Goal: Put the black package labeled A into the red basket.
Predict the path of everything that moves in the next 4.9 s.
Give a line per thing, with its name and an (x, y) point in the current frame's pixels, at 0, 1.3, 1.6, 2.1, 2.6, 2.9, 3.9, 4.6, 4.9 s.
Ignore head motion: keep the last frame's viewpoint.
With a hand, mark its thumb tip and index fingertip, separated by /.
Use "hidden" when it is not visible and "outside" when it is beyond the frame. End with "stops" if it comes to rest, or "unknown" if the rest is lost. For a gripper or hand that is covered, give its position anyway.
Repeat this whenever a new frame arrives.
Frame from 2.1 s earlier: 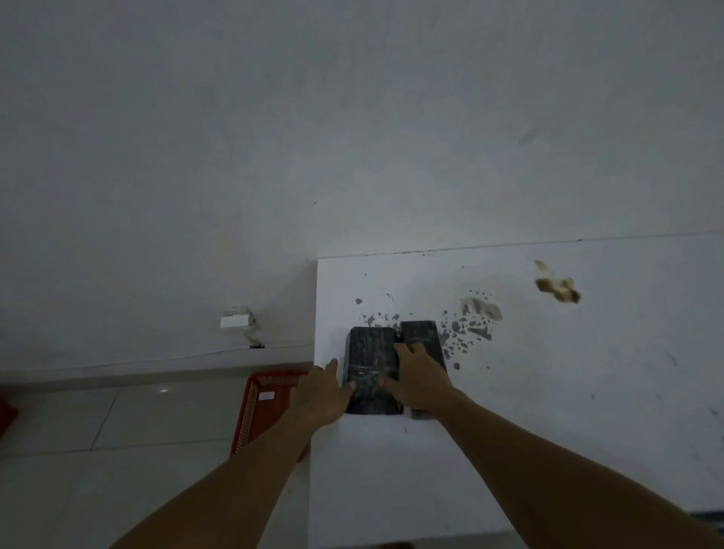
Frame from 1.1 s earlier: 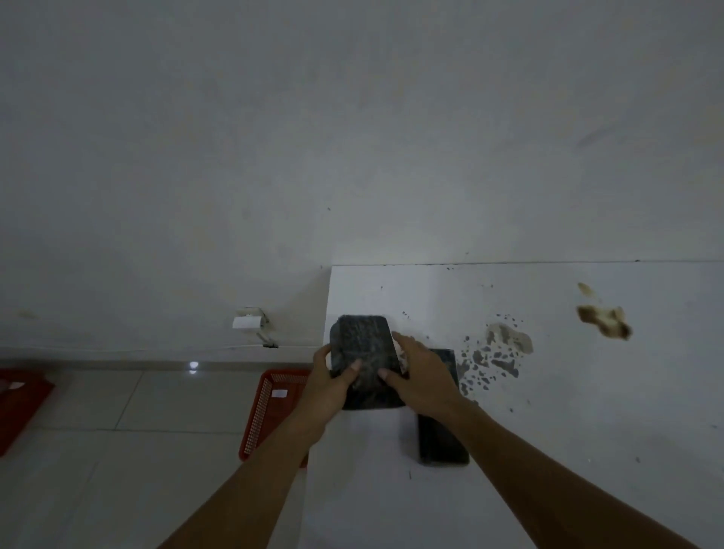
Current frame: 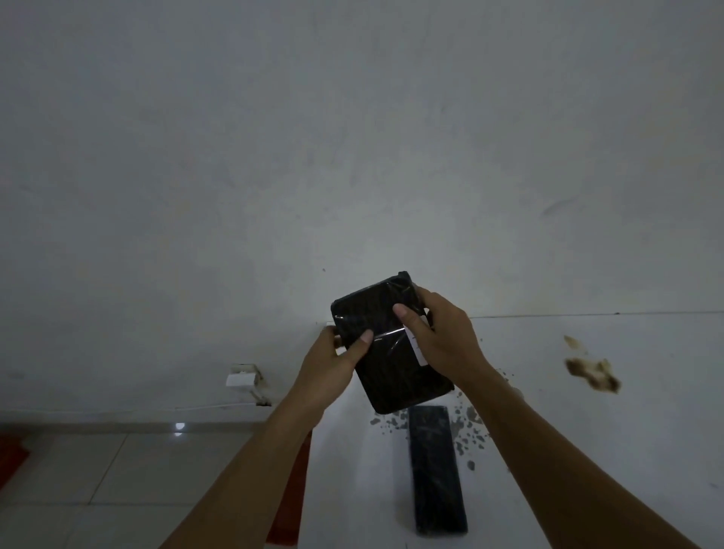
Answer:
wide black package labeled A: (390, 343) (404, 327) (403, 334) (391, 342) (237, 383) (53, 463) outside outside outside
left hand: (370, 330)/(360, 328) (364, 336)/(365, 330) (364, 347)/(364, 334) (346, 355)/(349, 344) (156, 427)/(152, 411) outside outside outside outside
right hand: (399, 304)/(398, 293) (452, 317)/(440, 314) (445, 328)/(437, 325) (430, 338)/(427, 332) (276, 383)/(277, 372) (98, 461)/(105, 447) outside outside outside

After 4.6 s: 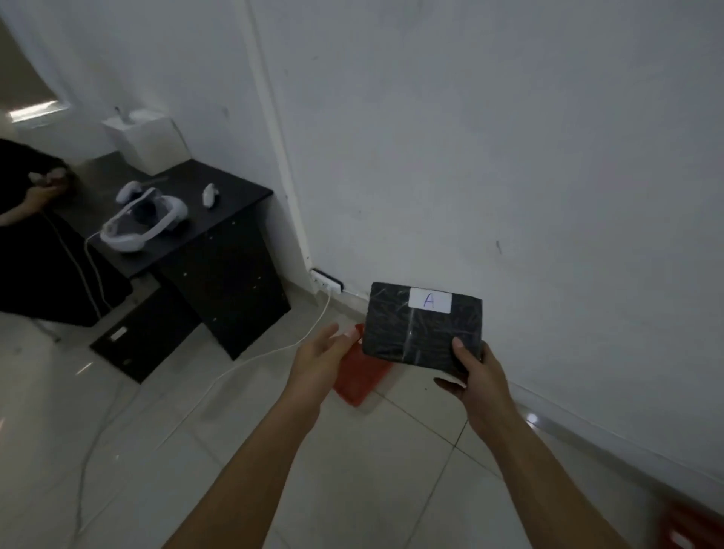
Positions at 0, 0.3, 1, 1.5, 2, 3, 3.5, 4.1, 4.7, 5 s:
wide black package labeled A: (423, 328) (410, 291) (377, 251) (347, 289) (352, 353) (343, 373) (340, 375) (340, 374) (335, 368) (335, 368)
left hand: (353, 329)/(340, 323) (350, 277)/(346, 275) (336, 229)/(340, 235) (314, 262)/(318, 266) (328, 336)/(326, 334) (321, 360)/(321, 363) (320, 360)/(319, 364) (324, 360)/(323, 360) (316, 330)/(319, 316) (304, 283)/(309, 270)
right hand: (453, 340)/(454, 335) (433, 302)/(435, 300) (390, 267)/(397, 268) (354, 304)/(362, 306) (357, 361)/(364, 365) (347, 377)/(357, 383) (345, 378)/(355, 382) (346, 379)/(359, 384) (345, 346)/(362, 345) (339, 302)/(365, 298)

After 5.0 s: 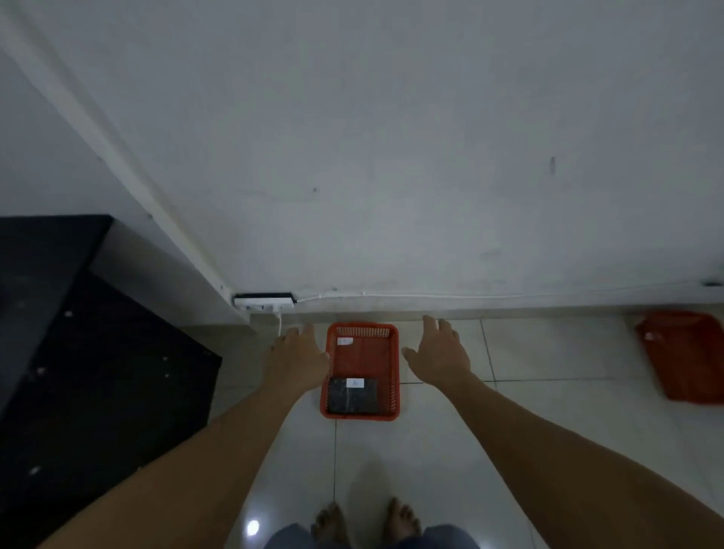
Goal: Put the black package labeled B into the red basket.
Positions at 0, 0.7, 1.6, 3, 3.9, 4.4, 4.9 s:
left hand: (328, 350)/(308, 322) (329, 358)/(300, 286) outside outside outside outside outside
right hand: (404, 345)/(428, 316) (453, 368)/(516, 309) outside outside outside outside outside

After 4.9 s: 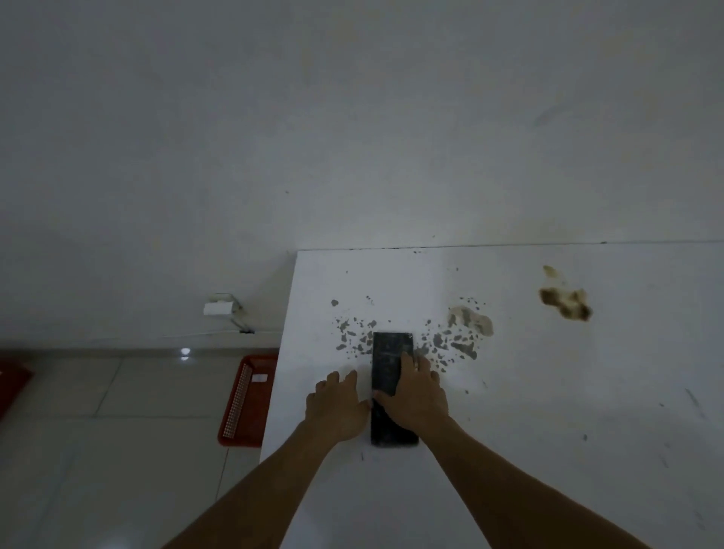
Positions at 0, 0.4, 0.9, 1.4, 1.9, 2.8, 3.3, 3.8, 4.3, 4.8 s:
narrow black package labeled B: (391, 387) (389, 382) (410, 313) (438, 293) (435, 301) (434, 265) (446, 246) (449, 244) (338, 300) (98, 436)
left hand: (371, 398)/(350, 367) (361, 384)/(354, 370) (403, 300)/(415, 328) (439, 338)/(407, 304) (431, 248)/(407, 206) (370, 261)/(376, 254) (387, 244)/(389, 238) (386, 234)/(383, 229) (273, 301)/(275, 298) (20, 440)/(39, 427)
right hand: (371, 391)/(409, 350) (362, 387)/(407, 344) (407, 302)/(423, 285) (447, 279)/(453, 281) (444, 276)/(438, 253) (488, 253)/(475, 259) (505, 231)/(500, 238) (501, 241)/(504, 233) (394, 296)/(405, 279) (135, 469)/(202, 402)

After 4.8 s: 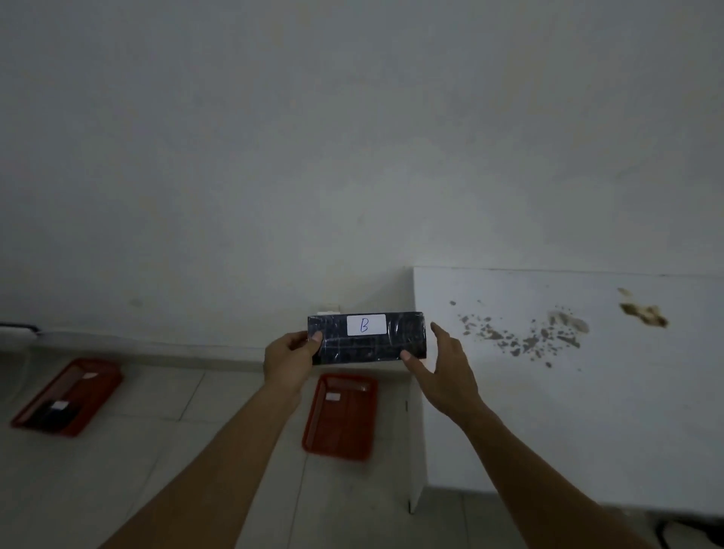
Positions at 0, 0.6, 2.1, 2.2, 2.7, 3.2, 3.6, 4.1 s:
narrow black package labeled B: (366, 337) (291, 359) (333, 432) (336, 432) (339, 437) (339, 441) (339, 440) (326, 432)
left hand: (320, 333)/(314, 335) (255, 359)/(253, 360) (320, 423)/(315, 422) (322, 424)/(319, 418) (323, 435)/(323, 424) (327, 440)/(328, 438) (327, 437)/(325, 440) (306, 423)/(303, 409)
right hand: (405, 352)/(433, 322) (321, 375)/(361, 345) (341, 433)/(362, 415) (342, 434)/(363, 416) (343, 443)/(365, 422) (342, 445)/(365, 424) (343, 447)/(365, 425) (332, 435)/(355, 412)

